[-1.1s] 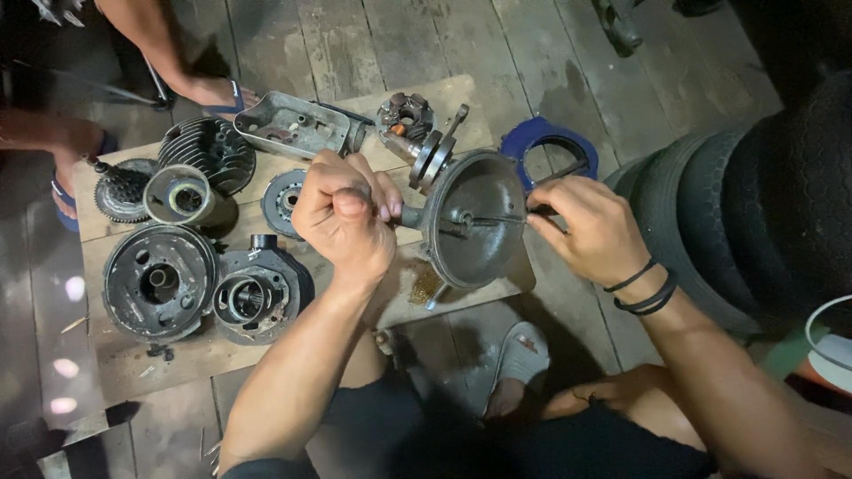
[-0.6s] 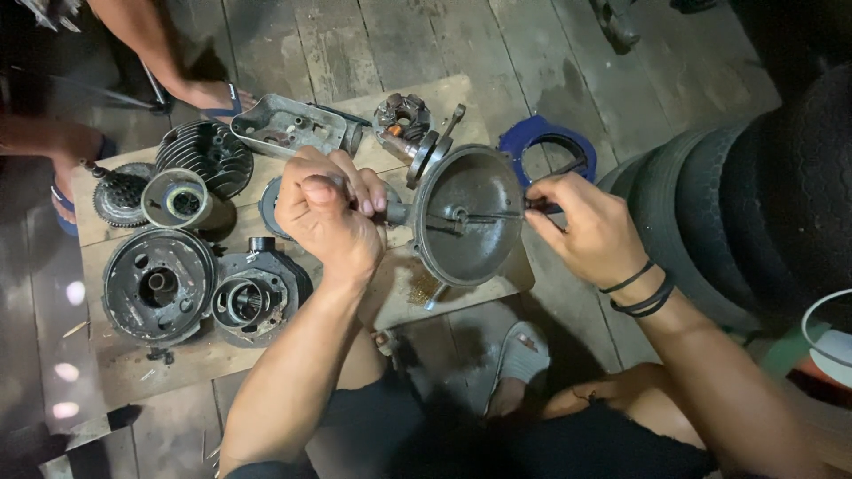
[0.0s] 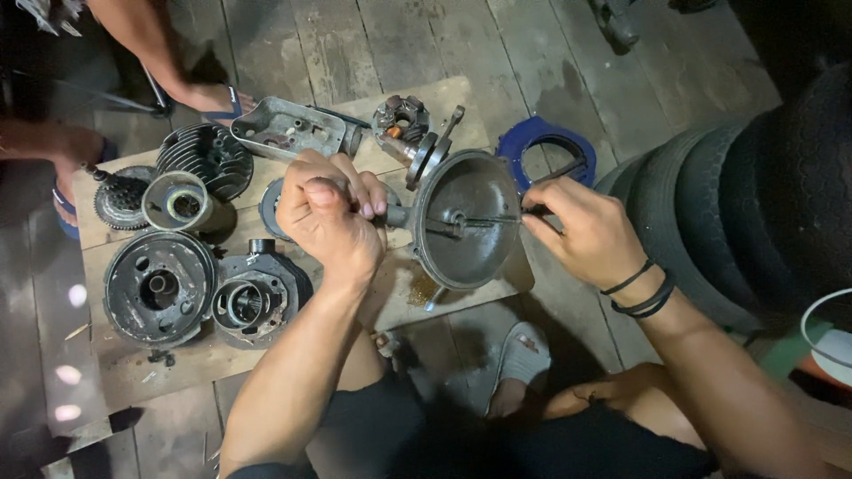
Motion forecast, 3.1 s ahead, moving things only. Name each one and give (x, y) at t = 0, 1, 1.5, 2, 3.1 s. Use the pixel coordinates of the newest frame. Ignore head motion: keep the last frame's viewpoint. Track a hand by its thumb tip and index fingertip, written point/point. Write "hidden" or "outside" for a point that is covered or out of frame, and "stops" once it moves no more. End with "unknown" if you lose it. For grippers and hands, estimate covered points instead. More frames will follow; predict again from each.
left hand: (313, 179)/(340, 203) (311, 184)/(341, 208) (218, 187)/(295, 210) (226, 191)/(303, 210) (275, 200)/(337, 229)
right hand: (527, 220)/(526, 202) (530, 213)/(532, 212) (523, 212)/(528, 198) (523, 215)/(525, 201) (521, 222)/(531, 219)

